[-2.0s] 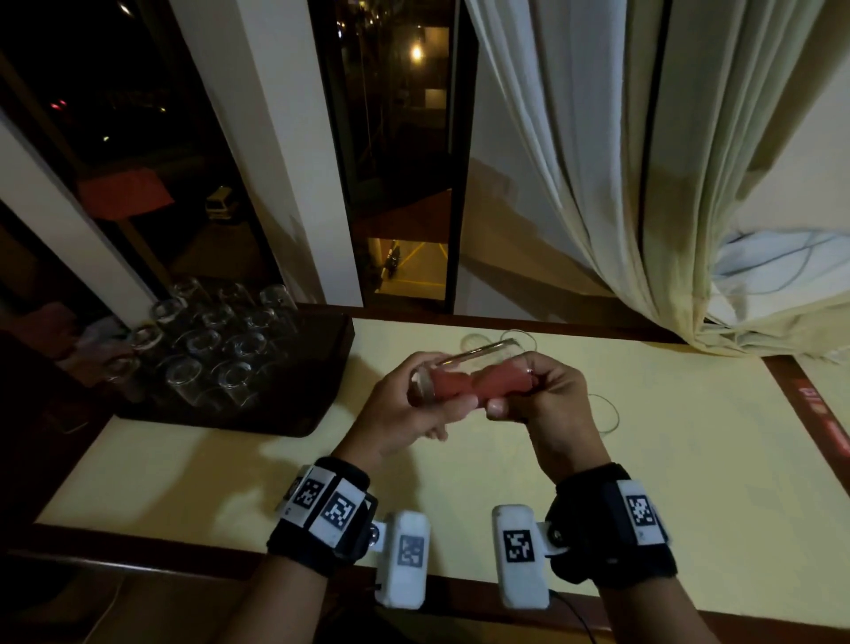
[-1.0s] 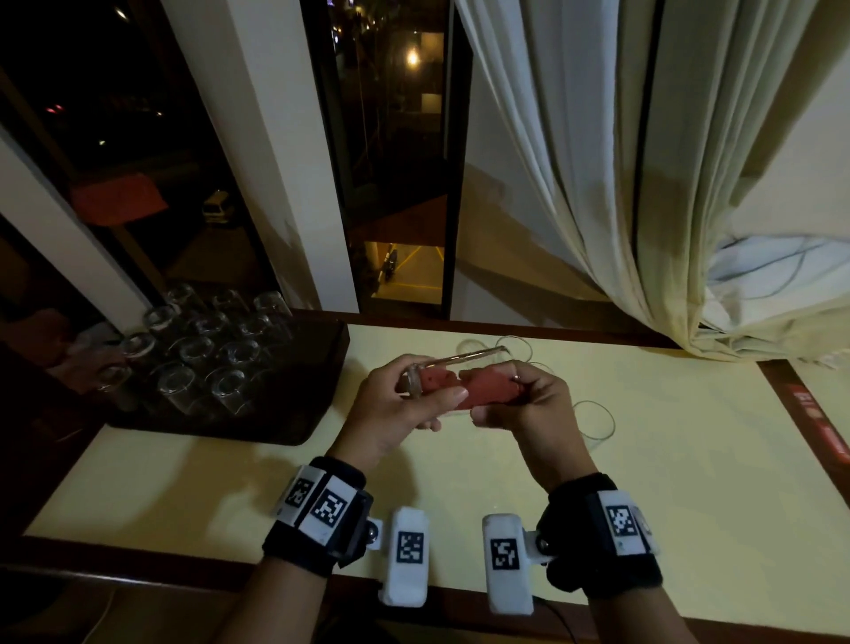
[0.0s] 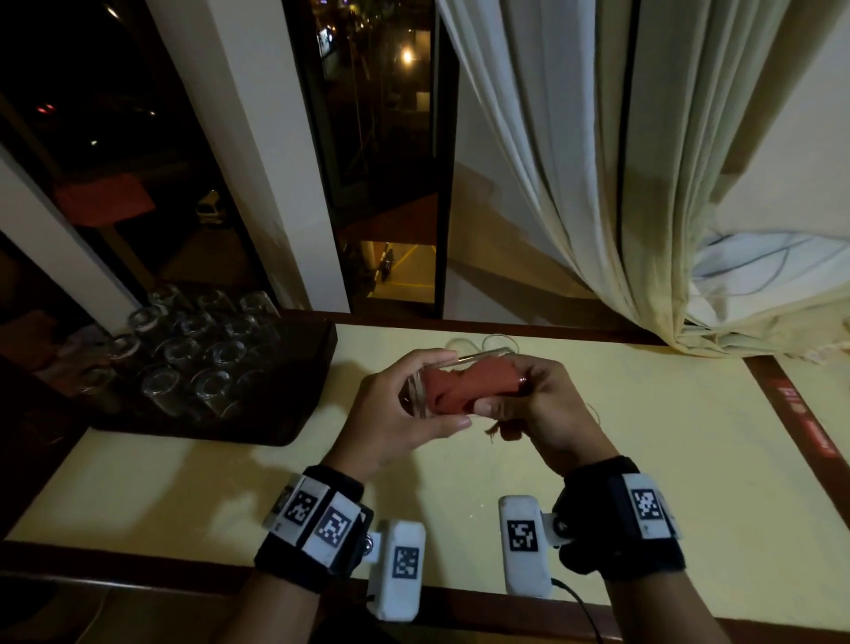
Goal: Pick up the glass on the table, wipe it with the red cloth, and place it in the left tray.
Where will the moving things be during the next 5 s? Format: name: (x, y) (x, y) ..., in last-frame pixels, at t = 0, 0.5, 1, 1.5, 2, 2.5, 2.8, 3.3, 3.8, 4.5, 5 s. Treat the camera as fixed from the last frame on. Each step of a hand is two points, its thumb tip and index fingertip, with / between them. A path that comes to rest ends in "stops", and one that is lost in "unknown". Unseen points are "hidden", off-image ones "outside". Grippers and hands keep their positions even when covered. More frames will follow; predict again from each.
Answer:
red cloth: (475, 384) (476, 380) (484, 389) (473, 388) (382, 370) (267, 357) (295, 352) (329, 342) (362, 324) (353, 310) (361, 295)
clear drinking glass: (462, 381) (464, 376) (462, 379) (451, 380) (346, 362) (242, 351) (240, 336) (302, 332) (344, 317) (325, 301) (298, 287)
left hand: (469, 424)/(454, 356) (468, 409)/(447, 358) (467, 400)/(453, 370) (449, 394)/(438, 369) (349, 388)/(358, 344) (266, 390)/(266, 319) (230, 350)/(273, 329) (303, 355)/(321, 321) (356, 345)/(352, 302) (336, 316)/(331, 299) (311, 321)/(302, 273)
right hand: (470, 410)/(474, 378) (479, 409)/(480, 378) (483, 421)/(485, 388) (470, 420)/(466, 388) (370, 400)/(374, 373) (265, 375)/(274, 354) (291, 381)/(293, 351) (326, 363)/(329, 342) (359, 344)/(365, 325) (343, 334)/(350, 311) (363, 298)/(370, 292)

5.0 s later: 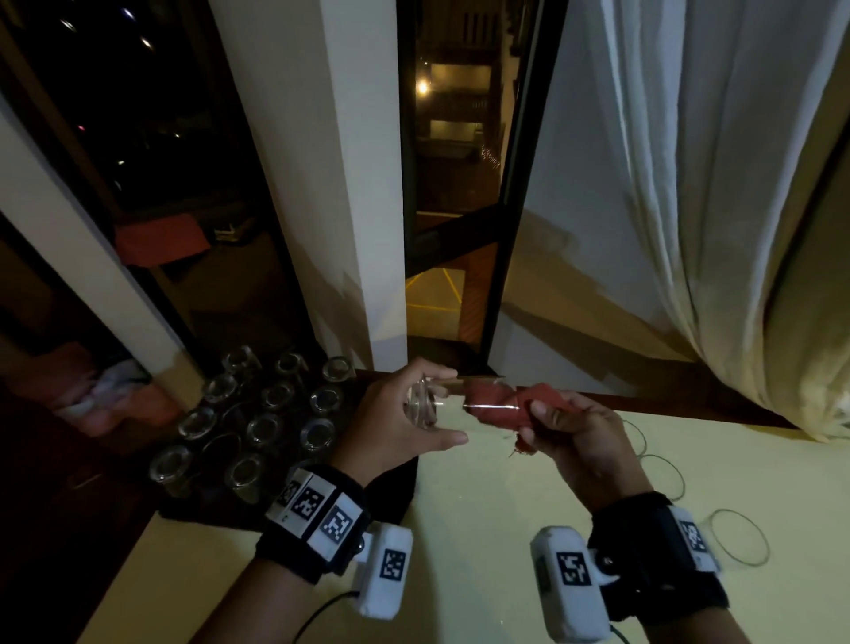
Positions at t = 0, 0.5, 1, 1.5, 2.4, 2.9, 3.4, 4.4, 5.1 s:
red cloth: (521, 405) (548, 385) (542, 391) (554, 410) (831, 598) (840, 608) (779, 561) (620, 172) (640, 216)
clear drinking glass: (460, 402) (389, 380) (386, 376) (389, 378) (406, 381) (406, 381) (406, 381) hidden hidden
clear drinking glass: (628, 438) (628, 438) (628, 438) (628, 438) (628, 438) (628, 438) (596, 481) (558, 191) (550, 191)
left hand: (469, 440)/(454, 377) (404, 414)/(402, 381) (397, 396)/(398, 371) (399, 407)/(396, 358) (603, 477)/(594, 418) (604, 461)/(623, 419) (597, 505)/(588, 453) (615, 102)/(530, 105) (567, 115)/(547, 126)
right hand: (528, 411)/(529, 400) (570, 394)/(571, 386) (562, 396)/(564, 391) (577, 416)/(574, 411) outside outside/(846, 628) (825, 579)/(786, 582) (645, 197)/(611, 168) (655, 207)/(633, 163)

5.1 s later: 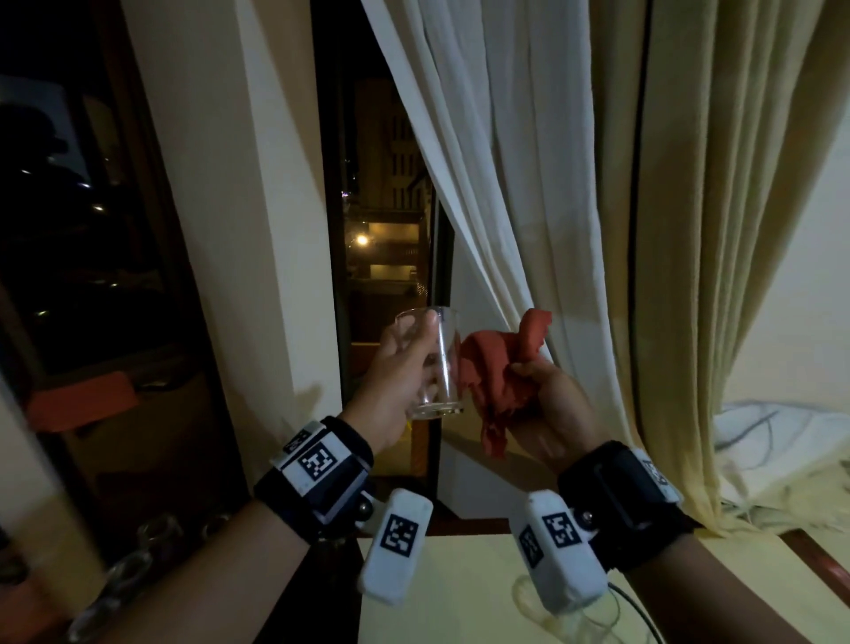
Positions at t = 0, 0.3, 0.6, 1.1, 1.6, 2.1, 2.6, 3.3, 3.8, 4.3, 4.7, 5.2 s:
red cloth: (499, 372) (475, 362) (480, 359) (497, 378) (498, 381) (499, 370) (503, 374) (492, 381) (497, 380) (497, 387) (504, 394) (504, 393)
clear drinking glass: (432, 363) (441, 369) (451, 377) (473, 390) (477, 382) (476, 373) (483, 379) (472, 382) (476, 381) (474, 402) (482, 396) (479, 391)
left hand: (434, 315)/(429, 315) (447, 321)/(440, 319) (457, 327)/(440, 328) (470, 342)/(460, 348) (477, 348)/(465, 340) (497, 339)/(458, 330) (493, 337)/(458, 331) (462, 345)/(465, 347) (475, 345)/(462, 343) (495, 357)/(463, 351) (490, 350)/(446, 334) (500, 356)/(460, 343)
right hand: (506, 366)/(488, 337) (481, 350)/(464, 324) (475, 348)/(451, 332) (496, 357)/(476, 348) (504, 362)/(473, 359) (500, 349)/(474, 338) (511, 348)/(478, 346) (496, 358)/(464, 356) (507, 358)/(476, 349) (499, 369)/(473, 354) (507, 373)/(475, 366) (506, 372)/(476, 363)

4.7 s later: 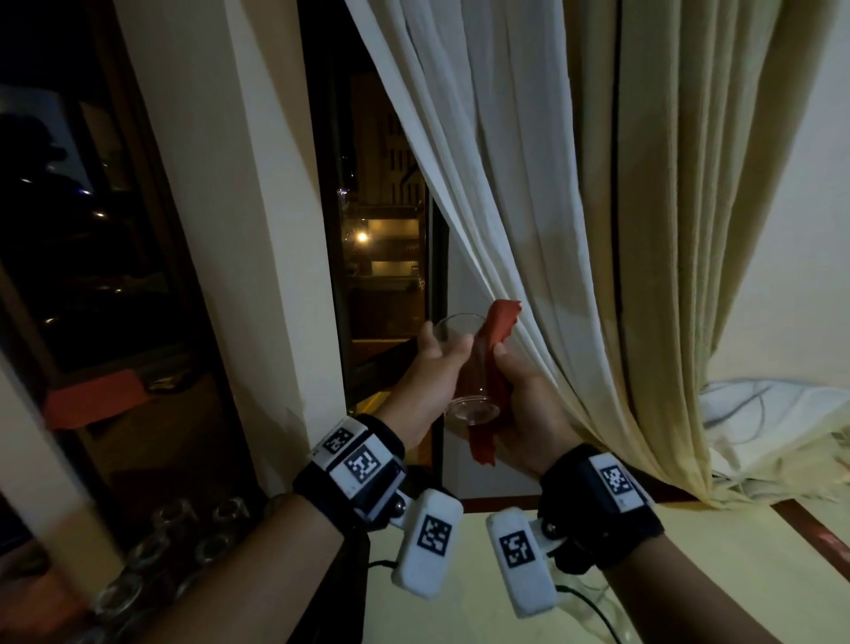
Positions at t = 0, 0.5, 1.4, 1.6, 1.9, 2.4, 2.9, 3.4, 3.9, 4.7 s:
red cloth: (490, 368) (490, 367) (500, 359) (495, 366) (507, 365) (504, 385) (526, 395) (505, 363) (511, 370) (528, 368)
clear drinking glass: (469, 369) (467, 365) (473, 353) (477, 365) (482, 361) (469, 363) (477, 373) (464, 360) (468, 359) (487, 371)
left hand: (474, 325)/(435, 314) (484, 331)/(449, 323) (486, 322)/(476, 326) (490, 330)/(473, 324) (484, 332)/(490, 342) (484, 330)/(484, 351) (475, 379)/(465, 337) (467, 370)/(446, 327) (475, 372)/(454, 325) (505, 398)/(473, 348)
right hand: (492, 347)/(463, 344) (491, 346)/(465, 340) (505, 336)/(468, 334) (501, 346)/(480, 329) (512, 343)/(477, 337) (513, 352)/(462, 355) (543, 351)/(494, 355) (518, 331)/(481, 340) (525, 333)/(486, 344) (494, 366)/(495, 347)

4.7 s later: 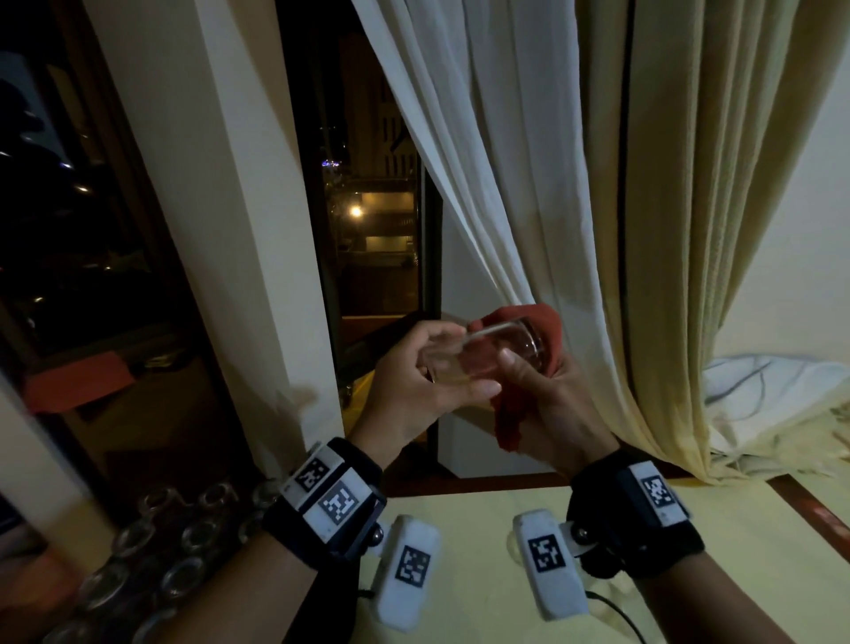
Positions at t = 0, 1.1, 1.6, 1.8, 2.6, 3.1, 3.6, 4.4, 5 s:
red cloth: (526, 352) (504, 352) (518, 385) (532, 359) (474, 345) (446, 368) (450, 366) (456, 349) (458, 351)
clear drinking glass: (481, 356) (453, 353) (442, 365) (430, 360) (417, 356) (428, 362) (437, 362) (446, 348) (447, 341)
left hand: (501, 386)/(465, 330) (460, 372)/(432, 291) (454, 385)/(436, 335) (436, 372)/(422, 328) (412, 358)/(404, 327) (442, 378)/(413, 331) (449, 380)/(436, 353) (451, 389)/(432, 320) (460, 378)/(444, 328)
right hand: (489, 350)/(490, 329) (475, 395)/(467, 337) (508, 327)/(475, 340) (570, 321)/(510, 319) (486, 365)/(482, 326) (455, 414)/(441, 355) (466, 387)/(454, 361) (461, 369)/(459, 338) (472, 377)/(471, 350)

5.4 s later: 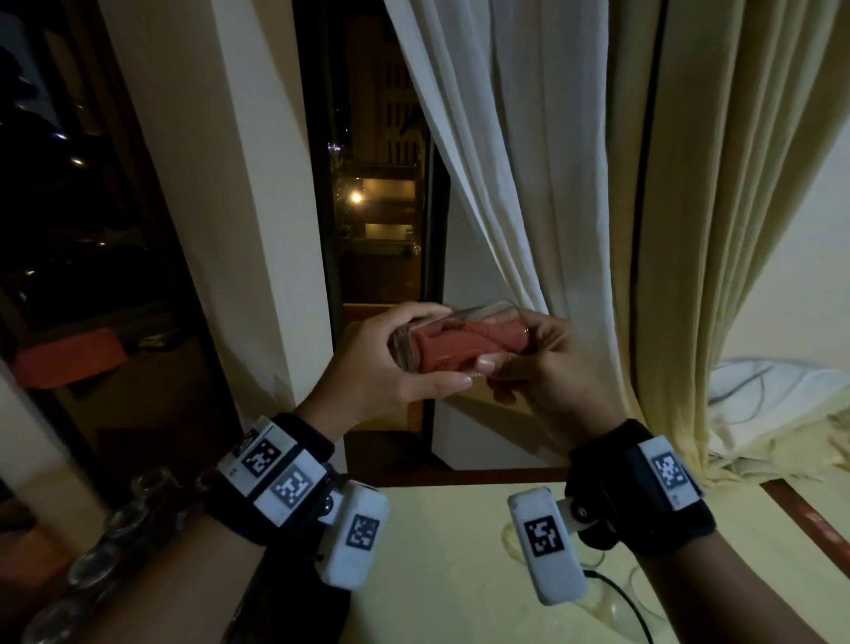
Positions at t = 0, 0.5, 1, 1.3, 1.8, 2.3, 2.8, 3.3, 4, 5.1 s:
red cloth: (467, 344) (469, 351) (467, 349) (467, 350) (456, 360) (424, 377) (401, 404) (382, 425) (416, 507) (428, 506)
clear drinking glass: (458, 341) (458, 346) (462, 336) (460, 345) (447, 355) (407, 377) (383, 405) (375, 424) (326, 518) (305, 513)
left hand: (465, 382)/(457, 316) (472, 387)/(452, 313) (470, 381)/(457, 326) (460, 386)/(453, 303) (460, 398)/(442, 327) (413, 393)/(410, 360) (390, 417)/(384, 388) (389, 443)/(372, 397) (331, 538)/(324, 493) (337, 523)/(307, 506)
right hand: (469, 367)/(471, 337) (473, 371)/(474, 344) (484, 376)/(480, 341) (471, 367)/(481, 339) (458, 382)/(469, 358) (425, 411)/(432, 384) (403, 425)/(403, 405) (391, 442)/(389, 420) (426, 515)/(429, 500) (445, 512)/(436, 504)

